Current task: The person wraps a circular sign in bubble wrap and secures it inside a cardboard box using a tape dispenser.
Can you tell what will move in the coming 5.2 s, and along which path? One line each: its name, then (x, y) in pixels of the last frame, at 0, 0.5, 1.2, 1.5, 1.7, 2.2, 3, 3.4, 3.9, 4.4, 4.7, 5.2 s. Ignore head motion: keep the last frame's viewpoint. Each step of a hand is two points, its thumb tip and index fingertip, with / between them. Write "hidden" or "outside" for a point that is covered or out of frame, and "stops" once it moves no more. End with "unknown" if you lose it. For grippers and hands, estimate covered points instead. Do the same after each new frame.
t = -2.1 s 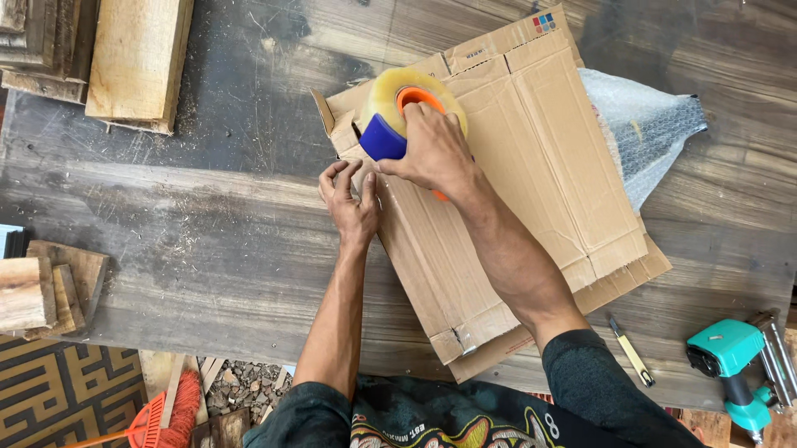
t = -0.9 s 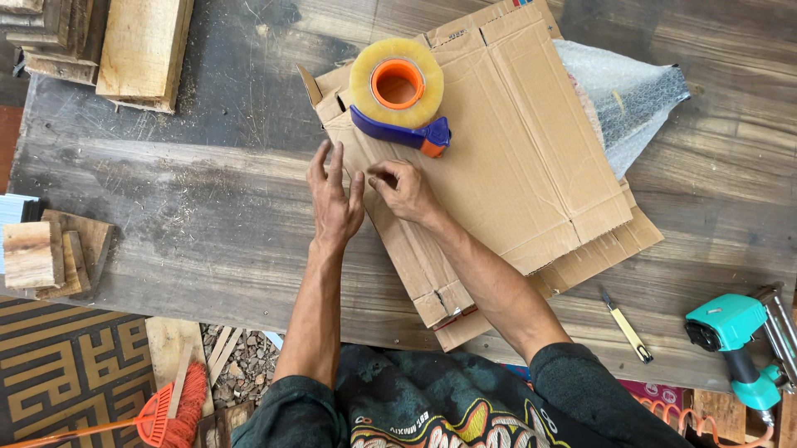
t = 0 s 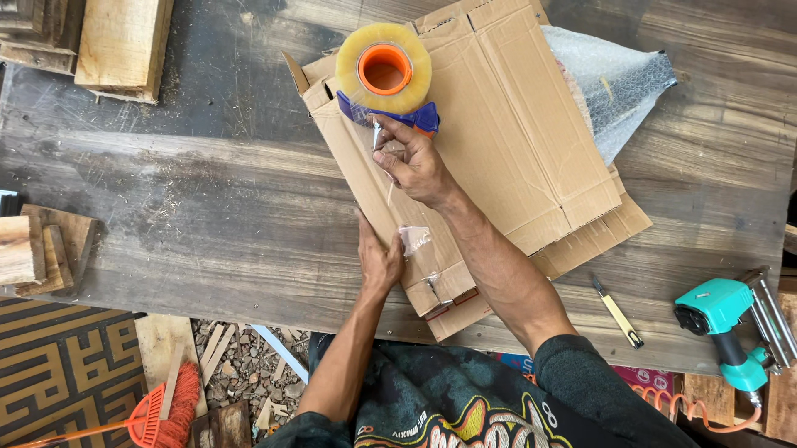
flat brown cardboard box: (467, 149) (444, 110) (443, 80) (436, 76) (436, 76) (434, 80) (428, 74) (433, 76) (432, 71) (435, 71) stops
strip of clear tape: (401, 205) (388, 125) (388, 89) (351, 115) (334, 147) (341, 129) (328, 106) (327, 104) (328, 93) (338, 91) stops
left hand: (403, 229)/(355, 208) (354, 159)/(314, 136) (325, 160)/(307, 144) (328, 221)/(326, 229) (335, 249)/(336, 250) (348, 231)/(342, 214) (341, 203)/(337, 206) (337, 198)/(328, 206) (344, 210)/(311, 162) (361, 183)/(317, 170) (317, 186)/(316, 172) (332, 183)/(315, 158)
right hand: (376, 153)/(374, 118) (382, 136)/(392, 83) (389, 115)/(423, 38) (373, 65)/outside (348, 90)/(366, 31) (343, 94)/(358, 33) (331, 63)/outside (322, 48)/(326, 29) (332, 24)/(335, 5) (351, 31)/outside (351, 59)/outside (360, 24)/outside

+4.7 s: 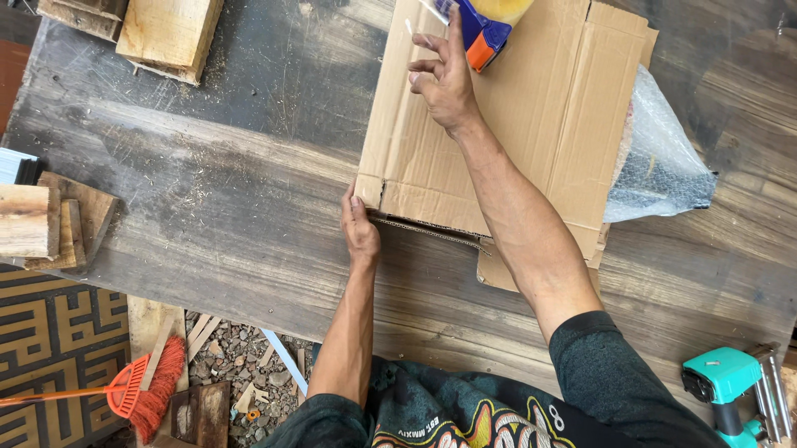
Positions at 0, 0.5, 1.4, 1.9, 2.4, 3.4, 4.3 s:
flat brown cardboard box: (501, 106) (505, 106) (516, 119) (507, 135) stops
strip of clear tape: (401, 106) (404, 103) (413, 136) (413, 143) (416, 139) (437, 131) (437, 131)
left hand: (352, 199)/(350, 181) (369, 199)/(354, 170) (407, 240)/(389, 229) (413, 258)/(382, 250) (419, 211)/(407, 172) (407, 75)/(402, 45) (450, 292)/(410, 210)
right hand: (413, 77)/(456, 5) (430, 43)/outside (416, 65)/(453, 13) (400, 81)/(415, 30) (397, 81)/(411, 42) (425, 97)/(420, 84) (424, 115)/(423, 102)

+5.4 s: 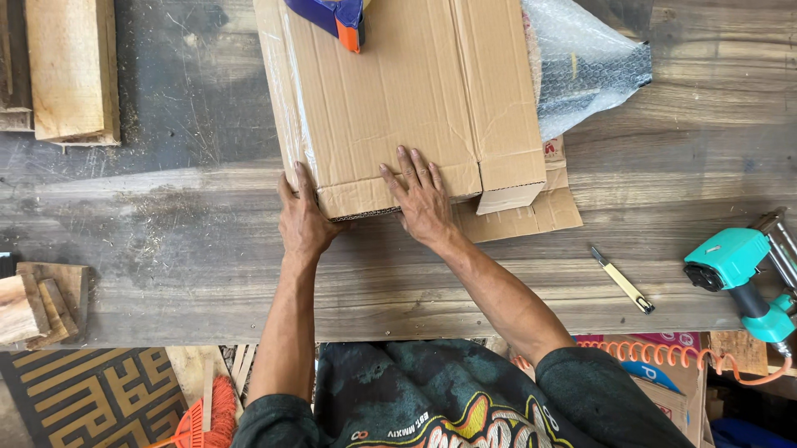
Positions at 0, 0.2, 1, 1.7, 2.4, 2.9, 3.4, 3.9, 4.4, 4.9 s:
blue and orange tape dispenser with tape roll: (331, 15) (331, 15) (331, 15) (331, 15) (331, 15) (331, 15) (395, 155) (517, 192) (510, 205) (510, 205)
flat brown cardboard box: (405, 75) (408, 77) (462, 119) (432, 74) (339, 77) (347, 89) (351, 85) (355, 74) stops
bubble-wrapped sign: (580, 68) (581, 70) (604, 52) (412, 36) (193, 16) (201, 41) (198, 30) (240, 7) (259, 15) (259, 15)
left hand: (351, 228)/(298, 163) (354, 231)/(301, 168) (343, 154)/(313, 128) (369, 193)/(321, 174) (359, 210)/(331, 206) (381, 215)/(356, 220) (399, 204)/(373, 205) (415, 218)/(407, 219) (426, 238)/(416, 233) (413, 231)/(418, 233)
right hand: (401, 215)/(382, 169) (390, 229)/(382, 171) (384, 231)/(390, 180) (431, 207)/(406, 165) (422, 206)/(403, 145) (391, 245)/(401, 186) (407, 161)/(435, 135) (518, 205)/(534, 211) (440, 253)/(452, 236) (418, 259)/(436, 223)

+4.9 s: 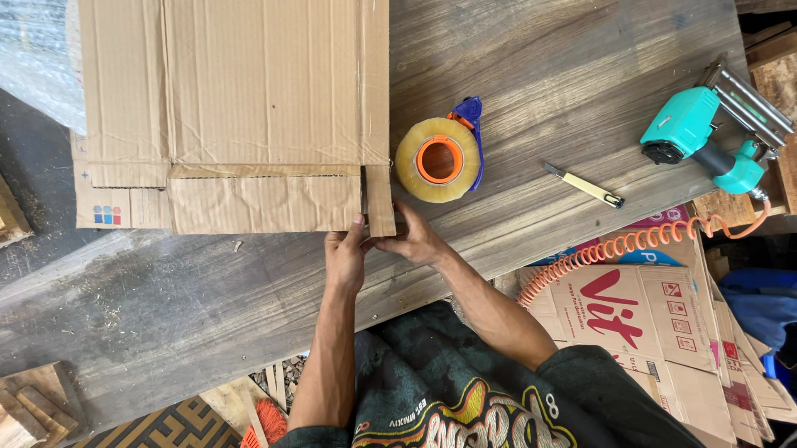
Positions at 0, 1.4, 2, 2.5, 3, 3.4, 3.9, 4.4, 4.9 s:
left hand: (360, 218)/(365, 218) (369, 226)/(372, 222) (360, 231)/(361, 239) (380, 232)/(360, 201) (373, 211)/(369, 211) (334, 205)/(315, 214) (321, 179)/(337, 207) (320, 179)/(318, 192) (324, 184)/(297, 208)
right hand: (375, 243)/(383, 200) (361, 235)/(375, 189) (363, 228)/(381, 183) (364, 208)/(384, 172) (371, 214)/(385, 173) (365, 200)/(391, 147) (378, 196)/(370, 176) (380, 194)/(368, 175) (366, 204)/(367, 172)

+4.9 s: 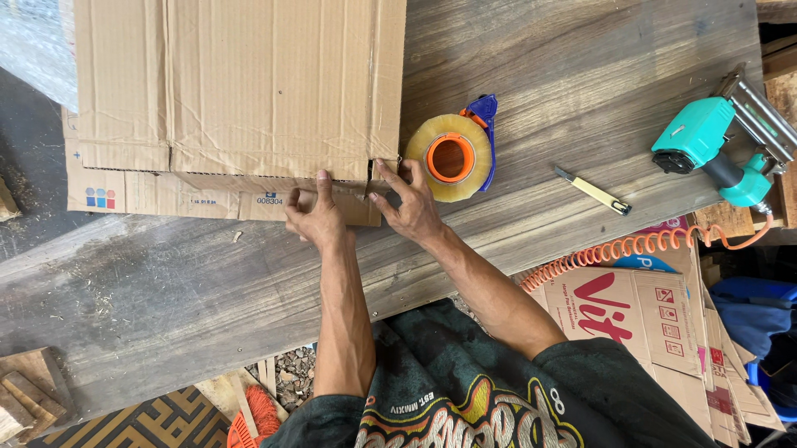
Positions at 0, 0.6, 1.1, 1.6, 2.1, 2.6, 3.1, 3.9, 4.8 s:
flat brown cardboard box: (240, 71) (240, 80) (240, 77) (241, 75) (245, 78) (245, 98) (244, 105) (234, 91) (237, 86)
bubble-wrapped sign: (36, 47) (36, 47) (36, 47) (36, 47) (36, 47) outside outside outside (50, 79)
left hand: (328, 171)/(298, 193) (323, 173)/(297, 179) (320, 171)/(301, 181) (367, 234)/(336, 180) (321, 203)/(327, 195) (327, 225)/(325, 225) (320, 227)/(324, 224) (332, 187)/(336, 182) (371, 190)/(369, 146)
right hand: (371, 194)/(374, 161) (363, 231)/(378, 163) (390, 183)/(379, 159) (374, 204)/(385, 155) (363, 226)/(353, 185) (372, 215)/(364, 212) (381, 211)/(377, 216) (405, 181)/(407, 151) (404, 177)/(400, 155)

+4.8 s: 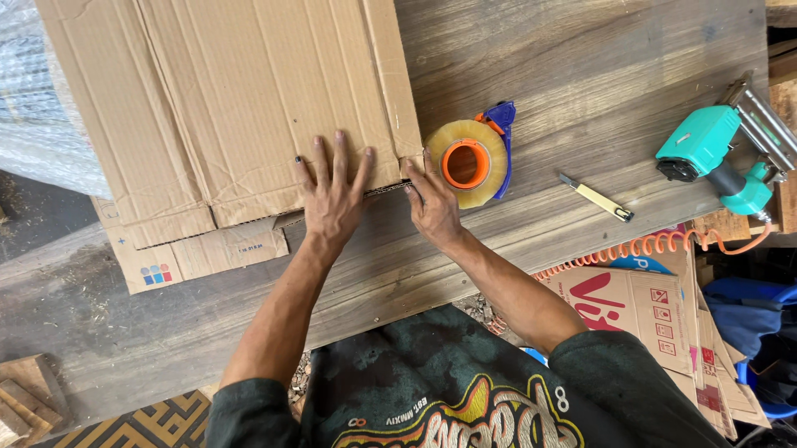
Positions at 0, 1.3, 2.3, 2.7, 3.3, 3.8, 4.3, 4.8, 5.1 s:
blue and orange tape dispenser with tape roll: (468, 159) (468, 159) (468, 159) (468, 159) (468, 159) (468, 159) (467, 165) (465, 217) (469, 277)
flat brown cardboard box: (234, 93) (231, 73) (226, 74) (227, 65) (215, 54) (220, 64) (225, 74) (229, 77) (230, 93)
bubble-wrapped sign: (40, 106) (48, 142) stops
left hand: (373, 198)/(371, 154) (390, 218)/(417, 174) (377, 199)/(398, 170) (338, 172)/(354, 147) (390, 163)/(393, 108) (413, 173)/(396, 135) (406, 180)/(409, 153) (393, 215)/(405, 170) (423, 240)/(425, 229)
right hand: (407, 187)/(402, 164) (406, 206)/(407, 200) (406, 206)/(412, 211) (419, 163)/(421, 168) (419, 145)/(408, 119) (417, 180)/(410, 156) (471, 164)/(517, 122) (485, 217)/(502, 189) (477, 276)/(474, 227)

